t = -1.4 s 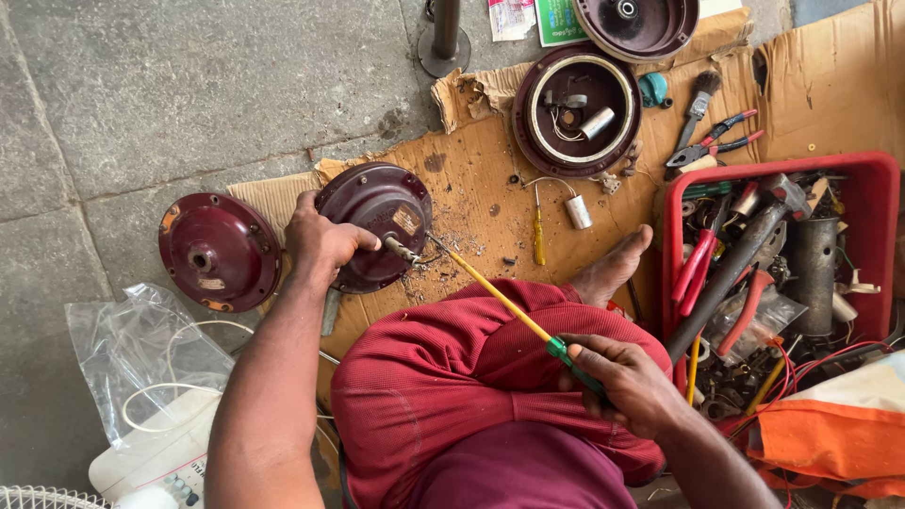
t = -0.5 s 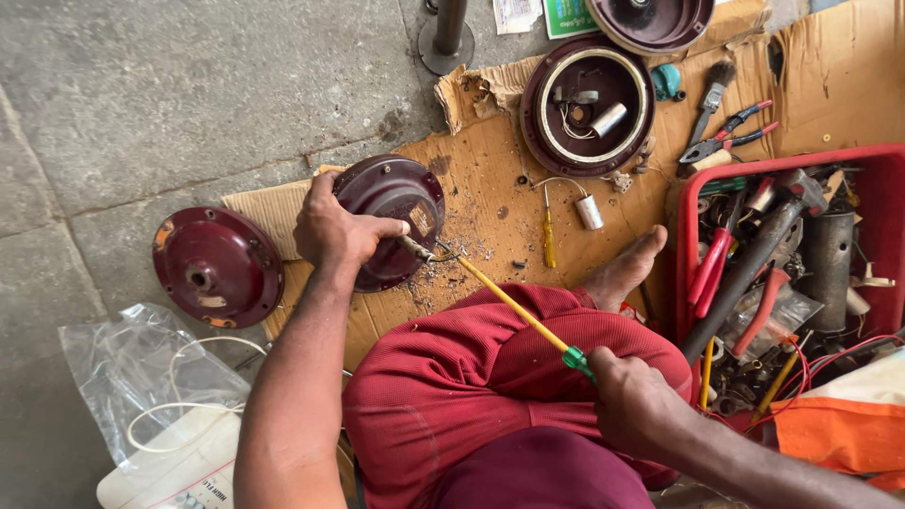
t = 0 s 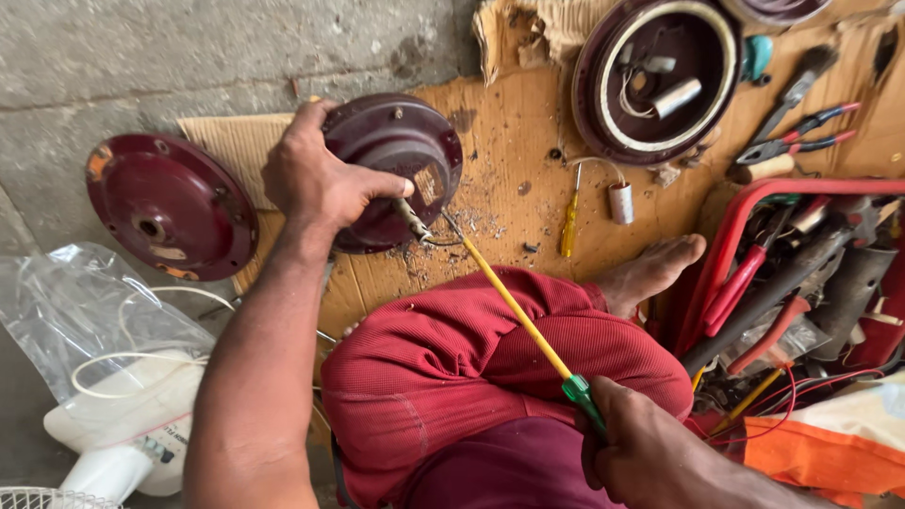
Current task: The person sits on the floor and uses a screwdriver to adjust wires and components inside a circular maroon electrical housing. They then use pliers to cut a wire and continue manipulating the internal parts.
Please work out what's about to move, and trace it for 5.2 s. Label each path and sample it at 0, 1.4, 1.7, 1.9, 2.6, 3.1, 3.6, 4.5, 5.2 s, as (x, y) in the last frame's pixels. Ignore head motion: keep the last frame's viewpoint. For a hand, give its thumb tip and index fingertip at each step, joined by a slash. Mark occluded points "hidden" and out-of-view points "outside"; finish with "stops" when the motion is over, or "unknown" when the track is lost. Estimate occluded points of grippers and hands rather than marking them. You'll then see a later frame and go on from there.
maroon fan motor housing with shaft: (396, 167) (456, 212) (435, 239) (444, 236) (441, 240) (441, 235) (444, 232) (473, 202) (477, 199)
long yellow screwdriver with green handle: (529, 325) (875, 331) (897, 319) stops
left hand: (400, 188)/(335, 116) (498, 219)/(394, 172) (459, 236)/(366, 224) (476, 242)/(380, 228) (472, 250)/(378, 234) (468, 251)/(379, 236) (428, 222)/(361, 226) (441, 216)/(393, 186) (454, 223)/(400, 183)
right hand: (605, 452)/(600, 443) (783, 369)/(805, 386) (628, 229)/(623, 223) (510, 185)/(500, 168) (519, 175)/(507, 162) (517, 209)/(518, 180) (514, 243)/(474, 247) (535, 211)/(539, 182) (521, 208)/(538, 180)

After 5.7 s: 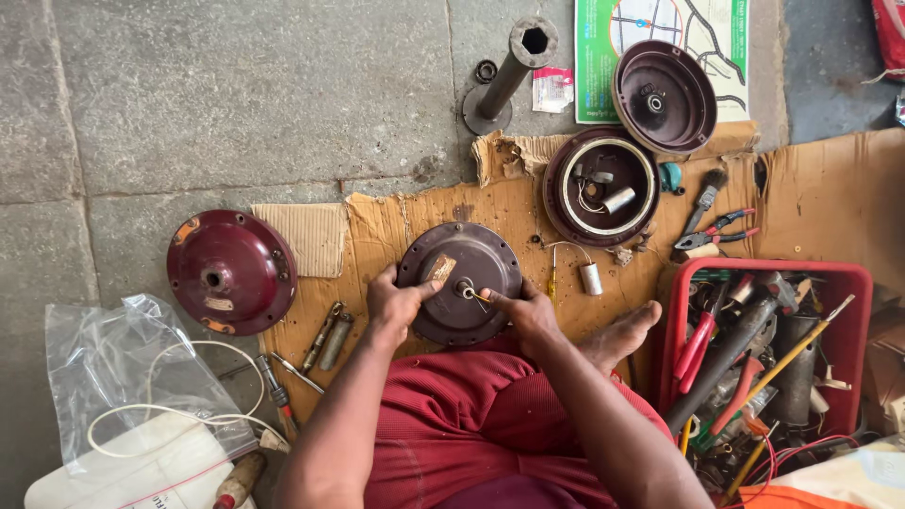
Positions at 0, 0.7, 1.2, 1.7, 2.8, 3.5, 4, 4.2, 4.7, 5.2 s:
maroon fan motor housing with shaft: (460, 283) (455, 273) (421, 273) (406, 258) (376, 259) (388, 258) (467, 244) (493, 279) (595, 348) (506, 295)
left hand: (439, 286)/(416, 271) (447, 299)/(410, 267) (515, 310)/(496, 326) (482, 286)/(472, 294) (477, 288)/(457, 299) (479, 293)/(460, 302) (475, 278)/(442, 287) (475, 268)/(450, 276) (459, 277)/(448, 271) (419, 259)/(391, 236)
right hand: (485, 293)/(497, 281) (509, 285)/(508, 284) (500, 270)/(511, 262) (473, 351)/(472, 339) (543, 356)/(544, 343) (534, 298)/(516, 289) (568, 264)/(508, 254) (558, 280)/(501, 278) (527, 288)/(511, 286) (465, 274)/(448, 263)

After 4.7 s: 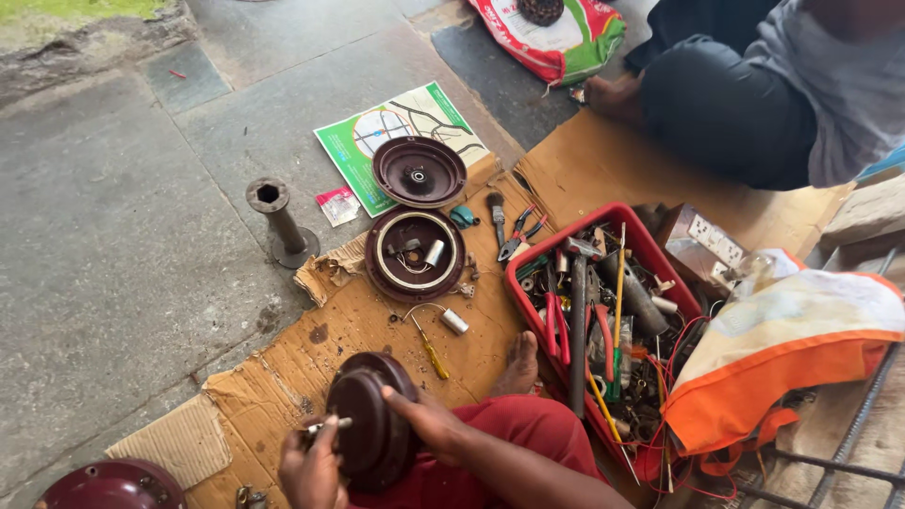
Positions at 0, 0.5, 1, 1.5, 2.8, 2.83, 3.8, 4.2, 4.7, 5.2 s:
maroon fan motor housing with shaft: (372, 420) (242, 433) (238, 446) (305, 450) (433, 482) (433, 482) (362, 471) (339, 464) stops
small yellow screwdriver: (431, 352) (431, 352) (431, 352) (431, 352) (431, 352) (431, 352) (396, 349) (384, 385) (363, 439) (361, 436)
left hand: (328, 415)/(317, 415) (263, 428)/(234, 422) (307, 448)/(253, 427) (304, 444)/(275, 423) (314, 361)/(312, 348) (311, 357)/(321, 343) (333, 428)/(303, 419) (318, 407)/(309, 408) (321, 403)/(312, 404) (326, 404)/(314, 407)
right hand: (389, 386)/(386, 390) (326, 411)/(316, 408) (285, 343)/(276, 334) (357, 402)/(341, 431) (373, 377)/(365, 339) (367, 368)/(358, 335) (385, 381)/(392, 374) (400, 393)/(388, 377) (379, 440)/(365, 432) (372, 439)/(359, 428)

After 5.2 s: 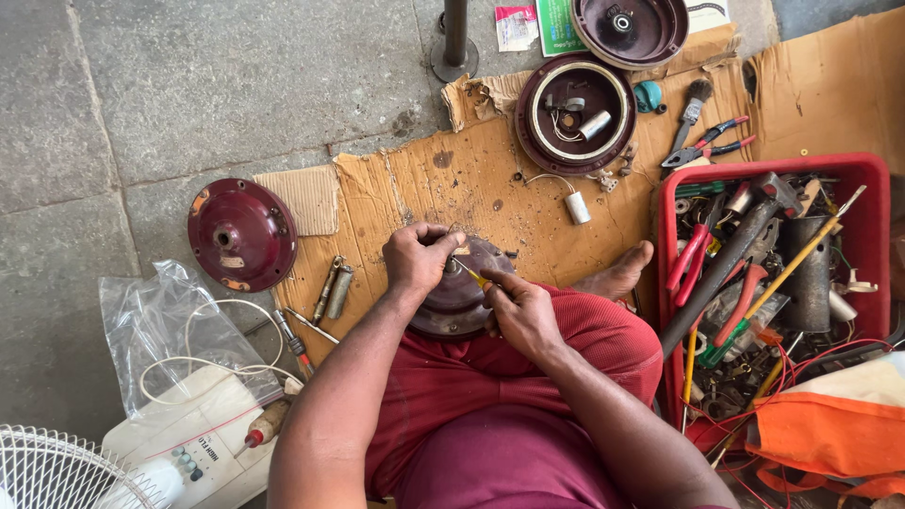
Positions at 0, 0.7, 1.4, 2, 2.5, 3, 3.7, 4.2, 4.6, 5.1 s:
maroon fan motor housing with shaft: (455, 288) (463, 276) (453, 284) (459, 278) (458, 276) (457, 293) (442, 295) stops
small yellow screwdriver: (478, 279) (460, 285) (470, 283) (461, 279) (464, 275) (505, 236) (476, 241) (473, 248) (476, 258) (486, 240)
left hand: (460, 235)/(449, 233) (463, 240)/(451, 229) (455, 239)/(456, 226) (456, 240)/(452, 226) (462, 238)/(446, 230) (456, 239)/(451, 227) (456, 239)/(455, 224) (453, 244)/(450, 229) (453, 258)/(447, 269) (451, 274)/(450, 279)
right hand: (487, 286)/(480, 271) (463, 279)/(452, 282) (477, 289)/(470, 280) (463, 280)/(459, 275) (466, 273)/(464, 272) (513, 229)/(485, 235) (454, 259)/(456, 252) (463, 280)/(464, 277) (457, 293)/(456, 285) (468, 262)/(469, 264)

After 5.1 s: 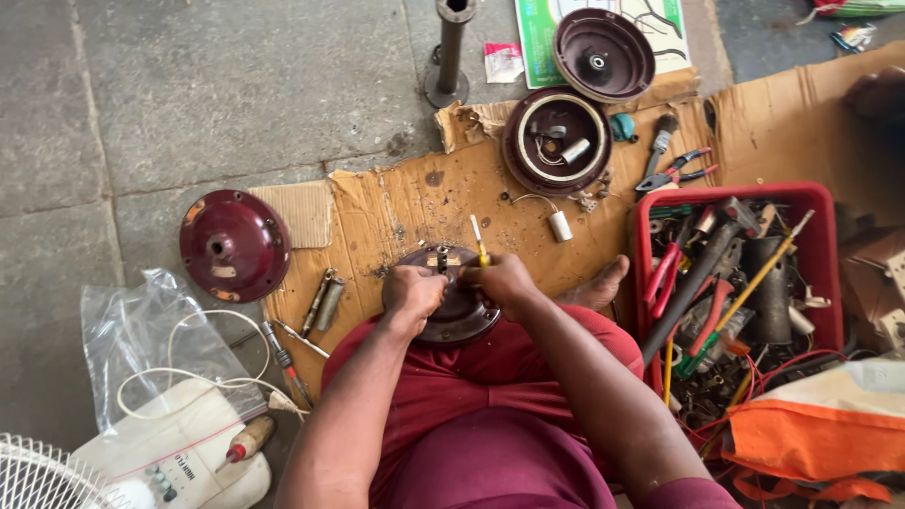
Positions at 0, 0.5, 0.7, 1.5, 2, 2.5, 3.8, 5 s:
small yellow screwdriver: (481, 250) (464, 257) (469, 267) (474, 287) (476, 278) (474, 282) (474, 282) (468, 291)
left hand: (445, 283)/(444, 288) (442, 313)/(446, 310) (438, 272)/(432, 252) (450, 270)/(441, 244) (450, 273)/(440, 247) (449, 275)/(440, 253) (457, 260)/(440, 252) (457, 256)/(444, 246)
right hand: (463, 271)/(463, 273) (446, 277)/(449, 276) (449, 288)/(451, 285) (481, 292)/(474, 282) (486, 281)/(481, 275) (486, 283)/(480, 276) (484, 286)/(478, 278) (476, 294)/(466, 285)

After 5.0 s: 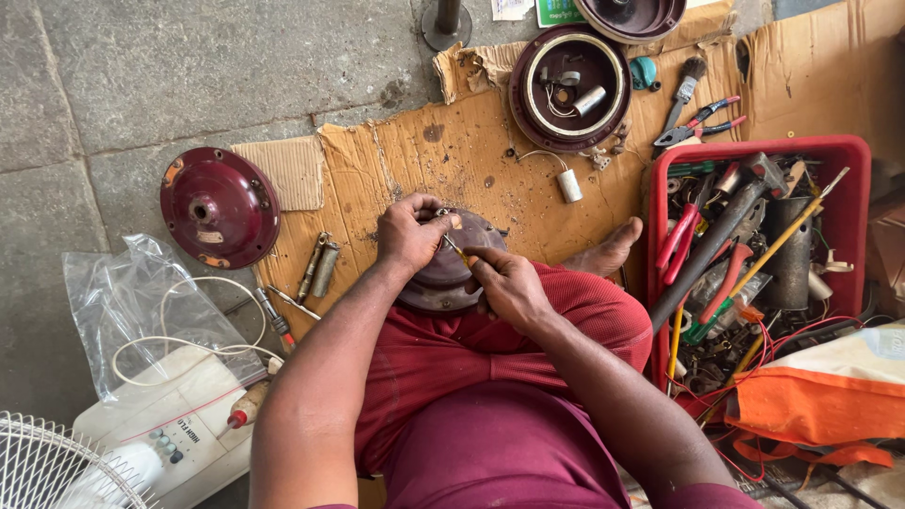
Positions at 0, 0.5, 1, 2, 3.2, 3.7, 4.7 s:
maroon fan motor housing with shaft: (447, 266) (448, 260) (451, 259) (449, 260) (457, 248) (459, 249) (463, 258)
small yellow screwdriver: (465, 257) (461, 256) (457, 257) (462, 257) (458, 258) (463, 270) (492, 249)
left hand: (454, 219)/(440, 209) (454, 219)/(449, 205) (454, 219)/(447, 206) (452, 216)/(457, 208) (456, 213)/(451, 202) (458, 214)/(445, 207) (468, 216)/(465, 206)
right hand: (474, 261)/(464, 251) (466, 260)/(458, 250) (465, 262)/(455, 261) (469, 262)/(461, 251) (468, 254)/(458, 247) (470, 257)/(459, 259) (495, 255)/(494, 243)

